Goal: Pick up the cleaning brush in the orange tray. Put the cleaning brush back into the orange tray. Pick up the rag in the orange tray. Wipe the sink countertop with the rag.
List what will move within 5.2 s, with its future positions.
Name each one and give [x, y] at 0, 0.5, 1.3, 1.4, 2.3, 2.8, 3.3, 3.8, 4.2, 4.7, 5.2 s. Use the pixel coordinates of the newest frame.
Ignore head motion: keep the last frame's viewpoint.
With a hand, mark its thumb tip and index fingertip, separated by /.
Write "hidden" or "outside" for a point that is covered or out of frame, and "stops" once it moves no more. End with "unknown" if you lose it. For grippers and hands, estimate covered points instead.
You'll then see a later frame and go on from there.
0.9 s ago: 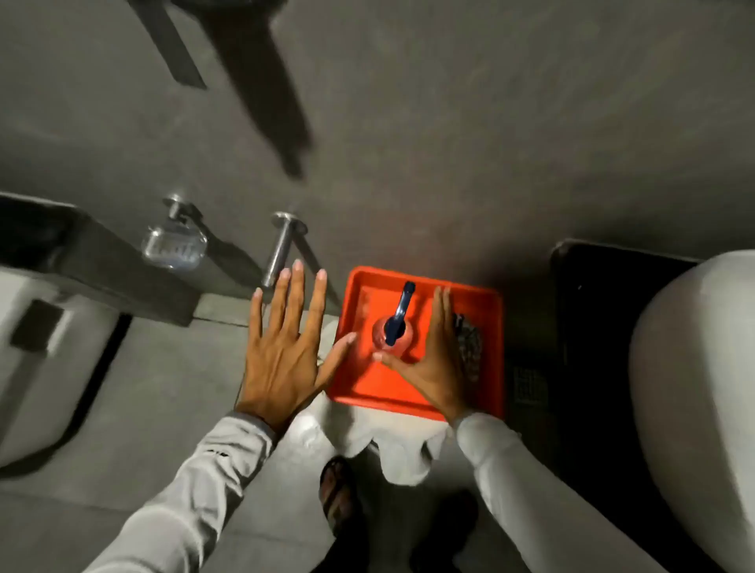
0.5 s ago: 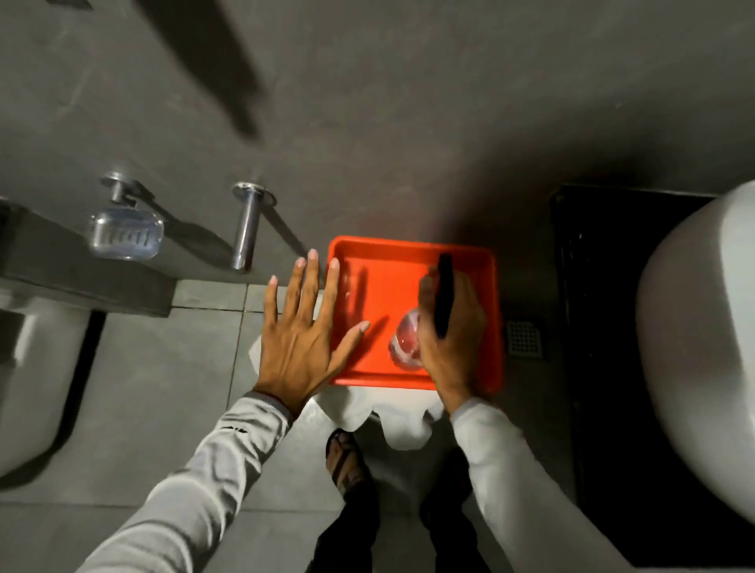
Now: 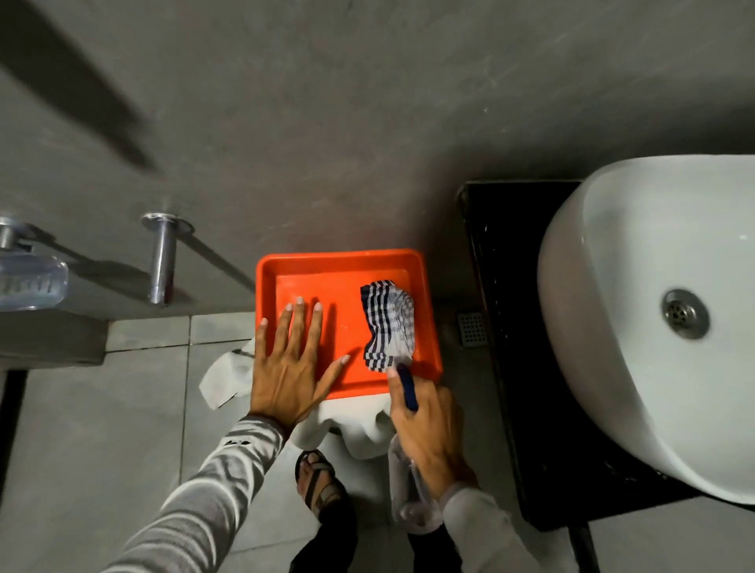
clear spray bottle with dark blue trigger: [409, 461] [391, 423] [299, 310] stops
blue and white checked rag: [388, 324] [388, 324] [375, 314] [378, 314] [490, 208] [495, 209] [508, 251] [507, 328] [494, 240] [540, 421] [533, 399]
left hand: [345, 355]/[314, 313] [324, 339]/[293, 298] [259, 341]/[217, 295] [259, 344]/[219, 299] [383, 349]/[313, 267] [429, 259]/[421, 211] [527, 233]/[524, 189] [524, 313]/[517, 277] [506, 236]/[513, 195] [567, 441]/[558, 384] [559, 441]/[542, 383]
right hand: [396, 372]/[403, 398] [366, 347]/[378, 366] [365, 328]/[379, 285] [359, 332]/[378, 289] [495, 245]/[505, 203] [467, 241]/[492, 217] [581, 294]/[633, 234] [557, 334]/[621, 273] [628, 435]/[670, 326] [658, 466]/[681, 345] [707, 440]/[710, 338]

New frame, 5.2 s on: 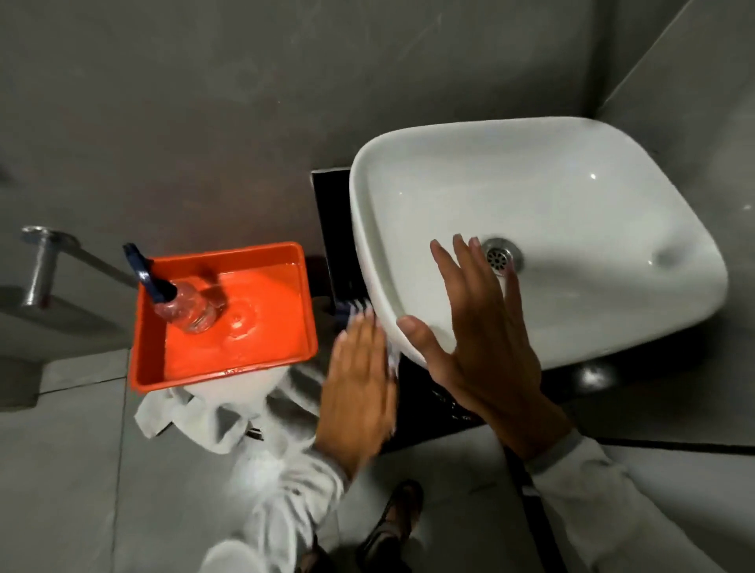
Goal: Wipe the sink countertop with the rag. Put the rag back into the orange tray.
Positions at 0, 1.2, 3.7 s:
blue and white checked rag: [370, 345] [497, 405] [241, 293]
left hand: [384, 374]/[372, 328] [489, 346]/[519, 275] [72, 329]/[45, 269]
right hand: [405, 314]/[439, 246] [511, 404]/[496, 375] [233, 305]/[246, 275]

